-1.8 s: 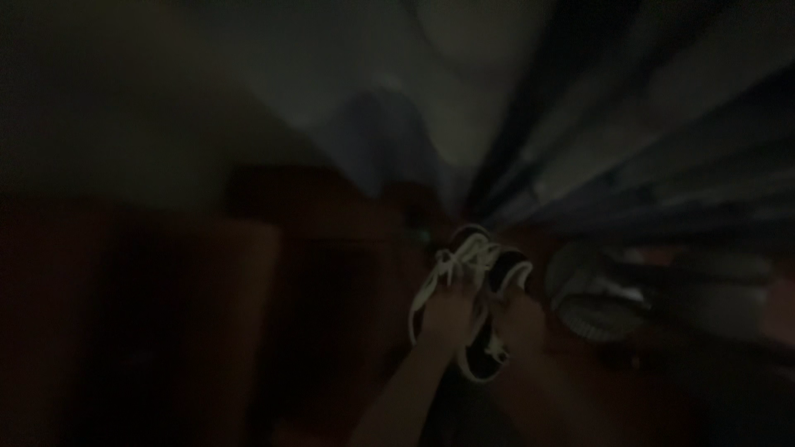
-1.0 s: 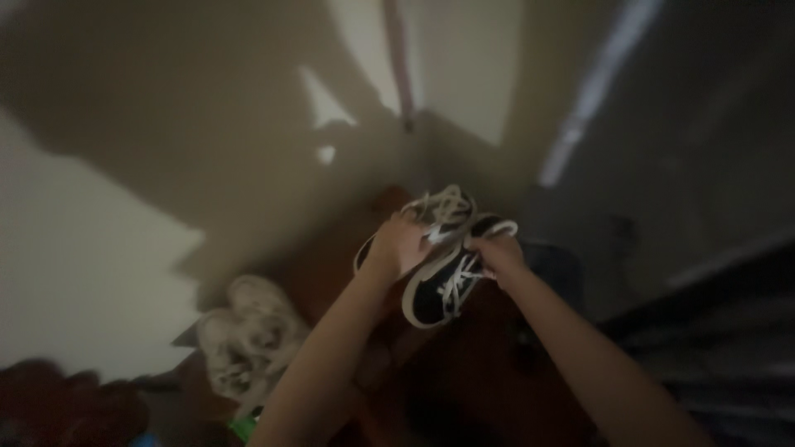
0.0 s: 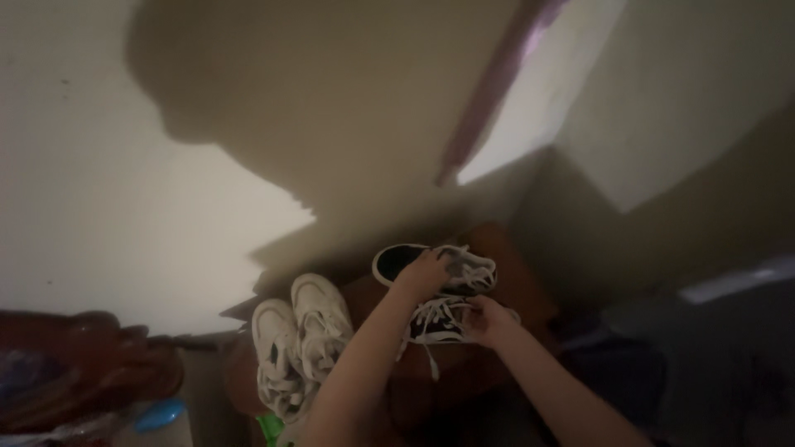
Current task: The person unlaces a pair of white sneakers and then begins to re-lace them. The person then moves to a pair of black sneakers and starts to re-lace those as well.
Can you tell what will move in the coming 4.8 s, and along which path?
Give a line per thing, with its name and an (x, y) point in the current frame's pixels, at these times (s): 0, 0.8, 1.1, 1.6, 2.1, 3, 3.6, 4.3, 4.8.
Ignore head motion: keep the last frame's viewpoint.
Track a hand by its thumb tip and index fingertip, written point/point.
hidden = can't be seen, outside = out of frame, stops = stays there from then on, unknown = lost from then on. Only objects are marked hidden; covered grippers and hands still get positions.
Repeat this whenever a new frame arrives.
black sneaker with white laces: (450, 320) (444, 278) (440, 277) (431, 289) (431, 289) (431, 280) (425, 284) (422, 287) (440, 282)
black sneaker with white laces: (435, 268) (431, 227) (430, 233) (463, 241) (479, 250) (474, 248) (470, 251) (501, 242) (501, 242)
left hand: (432, 281)/(437, 279) (418, 262)/(405, 267) (449, 274)/(430, 290) (433, 287)/(424, 297) (434, 290)/(423, 300) (468, 257)/(454, 270) (412, 269)/(393, 266) (390, 268)/(386, 270) (432, 257)/(386, 248)
right hand: (471, 297)/(467, 301) (462, 236)/(446, 203) (444, 231)/(434, 224) (473, 232)/(470, 227) (492, 239)/(492, 237) (480, 249)/(474, 239) (471, 255)/(459, 246) (424, 255)/(424, 260) (438, 196)/(441, 196)

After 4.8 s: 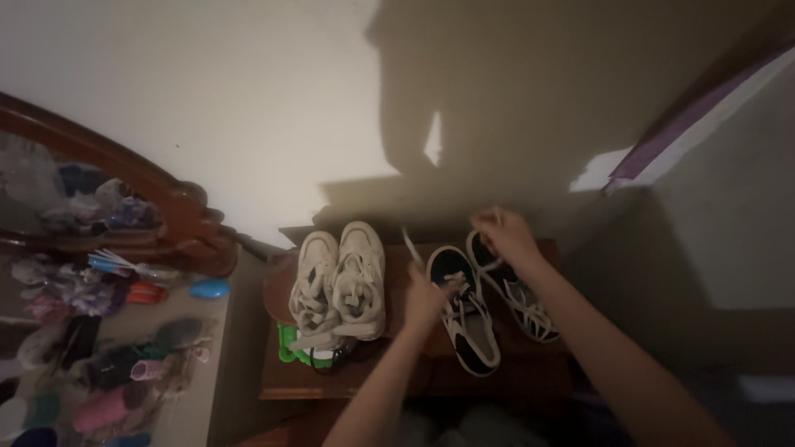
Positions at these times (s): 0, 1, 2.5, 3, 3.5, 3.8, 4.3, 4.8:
black sneaker with white laces: (463, 309) (459, 296) (458, 298) (461, 297) (461, 300) (462, 297) (465, 296) (463, 286)
left hand: (459, 283)/(412, 264) (449, 291)/(443, 289) (469, 295)/(467, 295) (478, 290)/(465, 291) (478, 290)/(461, 290) (480, 289)/(470, 289) (483, 282)/(450, 270) (473, 285)/(468, 259)
right hand: (475, 223)/(476, 221) (477, 291)/(478, 286) (475, 301)/(475, 295) (482, 300)/(480, 293) (483, 303)/(482, 298) (480, 297)/(480, 293) (480, 301)/(483, 293) (482, 292)/(485, 283)

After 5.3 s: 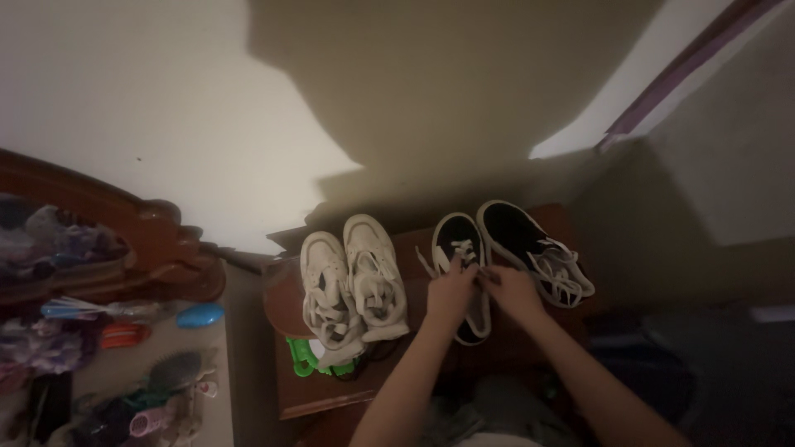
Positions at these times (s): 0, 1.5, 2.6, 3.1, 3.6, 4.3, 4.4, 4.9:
left hand: (469, 284)/(472, 270) (473, 278)/(475, 267) (472, 282)/(474, 273) (413, 245)/(407, 244) (470, 293)/(460, 278) (480, 302)/(468, 287) stops
right hand: (482, 280)/(485, 271) (487, 286)/(487, 279) (485, 284)/(487, 274) (487, 285)/(486, 274) (479, 276)/(482, 278) (471, 273)/(483, 275) (472, 272)/(480, 273) (479, 252)/(473, 262)

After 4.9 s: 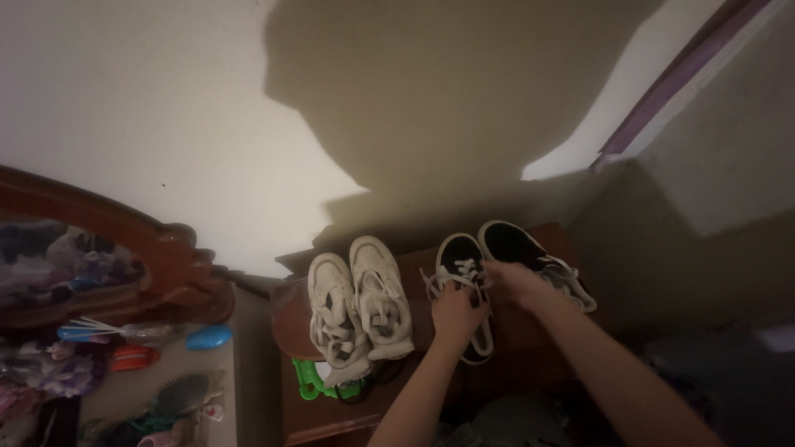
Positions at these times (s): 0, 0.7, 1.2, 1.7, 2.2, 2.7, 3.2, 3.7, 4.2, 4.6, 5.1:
left hand: (484, 308)/(473, 300) (486, 310)/(471, 299) (488, 309)/(475, 297) (489, 308)/(474, 301) (468, 293)/(469, 286) (462, 292)/(464, 287) (463, 296)/(462, 296) (468, 297)/(467, 294) (448, 298)/(454, 283) (479, 289)/(468, 290) (471, 291)/(465, 290)
right hand: (484, 263)/(479, 274) (492, 249)/(481, 246) (500, 254)/(487, 230) (495, 244)/(488, 218) (511, 270)/(508, 259) (481, 282)/(476, 272) (478, 286)/(482, 280) (477, 293)/(481, 291) (473, 286)/(482, 295) (479, 276)/(478, 289) (479, 277)/(478, 285)

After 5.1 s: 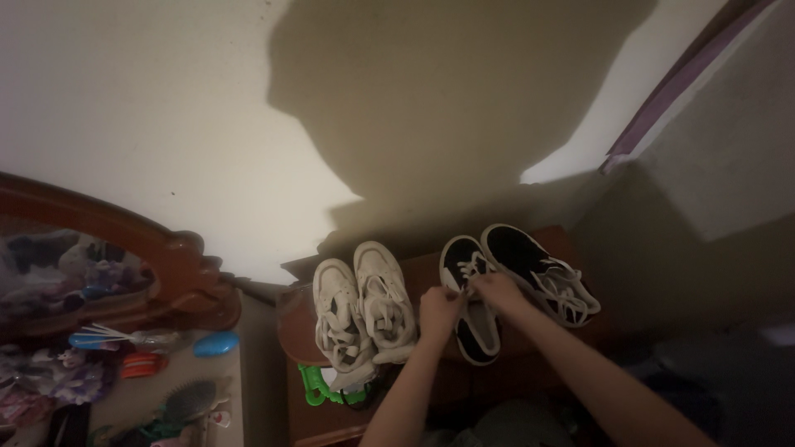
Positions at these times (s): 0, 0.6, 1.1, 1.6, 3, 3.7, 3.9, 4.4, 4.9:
left hand: (463, 295)/(457, 296) (463, 295)/(455, 298) (460, 298)/(455, 298) (463, 298)/(457, 297) (458, 292)/(455, 292) (453, 277)/(457, 287) (451, 277)/(456, 285) (449, 275)/(452, 267) (439, 263)/(440, 254)
right hand: (471, 283)/(471, 291) (474, 262)/(465, 268) (481, 272)/(469, 272) (491, 245)/(482, 242) (467, 294)/(468, 290) (470, 306)/(476, 300) (470, 305)/(476, 300) (469, 307)/(476, 301) (462, 310)/(473, 303)

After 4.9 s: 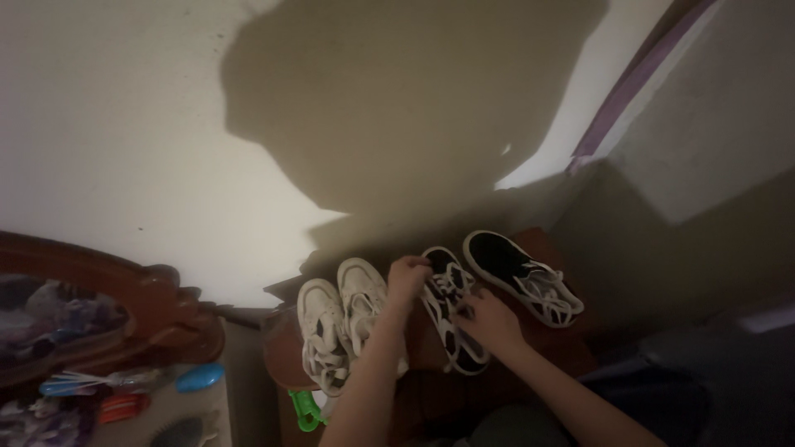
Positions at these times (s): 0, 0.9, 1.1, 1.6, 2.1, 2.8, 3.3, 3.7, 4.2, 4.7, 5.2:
left hand: (427, 271)/(428, 262) (430, 271)/(435, 257) (407, 286)/(398, 271) (446, 275)/(440, 277) (433, 273)/(429, 257) (449, 309)/(433, 305) (435, 307)/(432, 296) (439, 310)/(431, 310) (440, 310)/(433, 311) (437, 303)/(430, 305) (444, 303)/(434, 298)
right hand: (452, 318)/(463, 310) (466, 316)/(459, 305) (467, 315)/(463, 306) (448, 300)/(450, 293) (453, 259)/(454, 262) (457, 301)/(453, 291) (453, 296)/(447, 282) (454, 291)/(451, 285) (459, 288)/(460, 270) (458, 285)/(460, 284) (479, 276)/(484, 259)

